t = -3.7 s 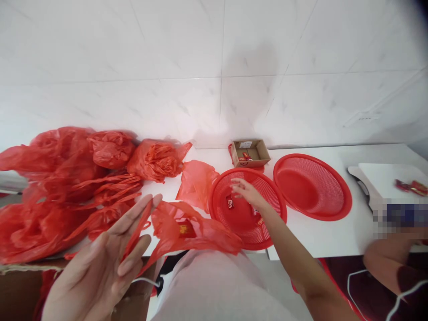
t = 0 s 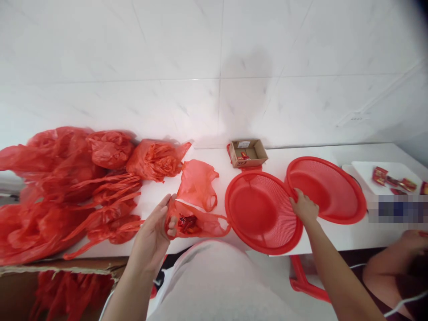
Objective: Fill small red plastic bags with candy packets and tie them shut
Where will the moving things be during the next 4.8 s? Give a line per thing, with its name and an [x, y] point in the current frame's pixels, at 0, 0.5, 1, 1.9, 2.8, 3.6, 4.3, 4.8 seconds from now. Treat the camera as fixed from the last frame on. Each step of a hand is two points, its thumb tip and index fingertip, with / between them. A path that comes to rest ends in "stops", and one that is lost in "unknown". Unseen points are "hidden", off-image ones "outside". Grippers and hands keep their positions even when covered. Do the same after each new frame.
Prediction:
small red plastic bag: [192, 222] [194, 220] [186, 228] [199, 226] [201, 232] [194, 218] [199, 234] [196, 227]
round red plastic basket: [263, 212] [278, 216] stops
round red plastic basket: [326, 189] [340, 193] [320, 199] stops
yellow and red candy packet: hidden hidden [196, 226] [208, 229] hidden hidden hidden hidden
left hand: [169, 208]/[172, 196] [167, 210]/[172, 194] [149, 234]/[144, 219] [183, 232]/[180, 224] [197, 220]/[194, 215] [155, 235]/[163, 247] [203, 225]/[206, 237] [202, 222]/[209, 225]
right hand: [292, 197]/[298, 189] [239, 207]/[238, 201] [213, 213]/[212, 213] [213, 211]/[211, 208] [207, 229]/[207, 224] [240, 196]/[240, 195] [206, 224]/[197, 218] [210, 221]/[206, 219]

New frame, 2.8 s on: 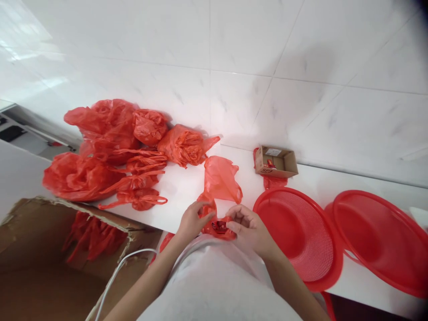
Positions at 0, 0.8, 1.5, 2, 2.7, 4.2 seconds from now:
small red plastic bag: [217, 226] [217, 211] [219, 228] [217, 221] [221, 229] [200, 236]
left hand: [213, 213]/[211, 207] [181, 215]/[184, 227] [224, 221]/[223, 233] [223, 217]/[228, 223] [221, 223]/[234, 215] [193, 220]/[194, 227]
right hand: [227, 226]/[228, 221] [266, 204]/[265, 203] [228, 220]/[222, 212] [232, 219]/[229, 216] [230, 219]/[227, 227] [212, 234]/[220, 236]

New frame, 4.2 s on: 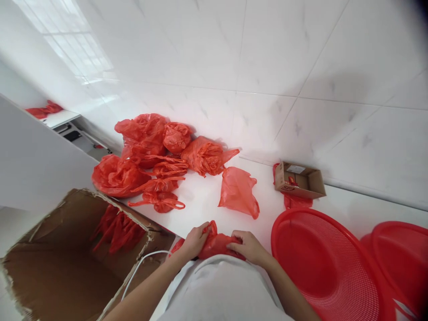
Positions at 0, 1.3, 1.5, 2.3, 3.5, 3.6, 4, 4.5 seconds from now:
small red plastic bag: [217, 244] [222, 221] [223, 222] [195, 184] [195, 176] stops
small red plastic bag: [239, 191] [239, 191] [239, 191] [239, 191] [239, 191] [239, 191] [234, 193] [224, 220]
red bag stuffed with plastic bags: [205, 155] [205, 155] [205, 155] [205, 155] [204, 153] [204, 152] [211, 144] [261, 167]
left hand: [211, 227]/[211, 235] [196, 221]/[202, 223] [213, 226]/[215, 206] [193, 179]/[195, 179] [206, 158]/[200, 149] [203, 156]/[201, 152] [202, 143]/[201, 143] [251, 167]/[248, 165]
right hand: [230, 245]/[238, 248] [261, 213]/[259, 224] [236, 225]/[236, 238] [247, 228]/[247, 236] [245, 217]/[245, 223] [246, 209]/[246, 205] [245, 206]/[242, 202] [236, 231]/[233, 224]

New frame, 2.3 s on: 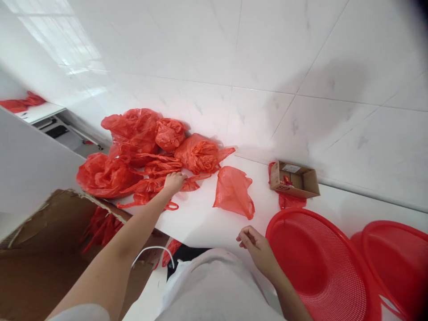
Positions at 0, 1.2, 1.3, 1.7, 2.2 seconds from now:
small red plastic bag: [189, 185] [189, 176] stops
small red plastic bag: [233, 191] [233, 191] [233, 191] [229, 193] [218, 222]
red bag stuffed with plastic bags: [199, 154] [199, 152] [199, 151] [205, 143] [256, 167]
left hand: [186, 180]/[188, 180] [201, 157]/[194, 148] [197, 155]/[195, 151] [196, 141]/[195, 142] [247, 168]/[243, 164]
right hand: [241, 234]/[242, 241] [239, 220]/[239, 226] [241, 211]/[241, 206] [240, 207]/[237, 203] [230, 233]/[227, 225]

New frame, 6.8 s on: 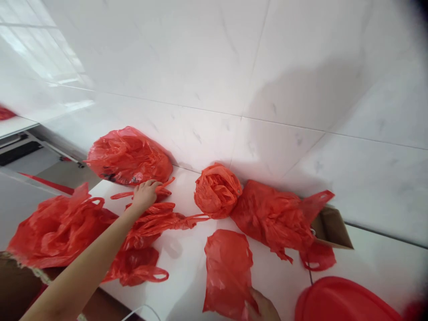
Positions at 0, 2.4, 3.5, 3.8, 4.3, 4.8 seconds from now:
small red plastic bag: [227, 272] outside outside [240, 316] outside outside
small knotted red plastic bag: [156, 191] [147, 211] stops
long red candy packet with gold lettering: hidden hidden outside [335, 318] outside outside
left hand: [154, 191]/[162, 185] outside [270, 310]/[274, 319] [219, 305]/[220, 309] outside outside/[183, 309]
right hand: [245, 294]/[241, 289] outside outside outside outside unknown

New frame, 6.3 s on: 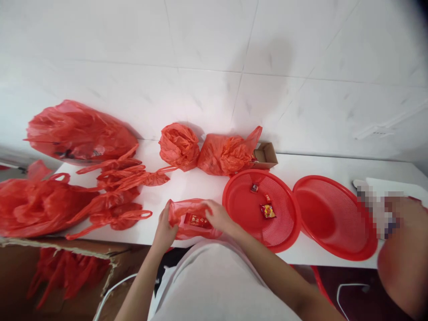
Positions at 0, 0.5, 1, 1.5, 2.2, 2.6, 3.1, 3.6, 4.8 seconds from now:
small red plastic bag: [194, 219] [195, 219] [195, 221] [195, 222] [192, 223] [184, 228] [185, 230] [174, 224] [181, 237]
small dark wrapped candy: [254, 187] [248, 190] [219, 202] [188, 220] [188, 221] hidden hidden hidden hidden
yellow and red candy packet: [268, 211] [268, 211] [268, 211] [269, 212] [201, 224] [179, 230] [179, 230] hidden hidden
left hand: [176, 225]/[171, 201] [172, 222]/[170, 208] [172, 221]/[168, 207] [171, 221]/[169, 206] [174, 221]/[171, 206] [165, 229]/[165, 213] [157, 246]/[154, 253] [131, 229]/[135, 230] [188, 208]/[197, 218]
right hand: [209, 211]/[202, 203] [245, 194]/[243, 189] [222, 206]/[220, 197] [260, 203]/[264, 197] [207, 204]/[205, 202] [193, 220]/[190, 208] [213, 232]/[210, 225] [214, 196]/[215, 193] [203, 224]/[195, 222]

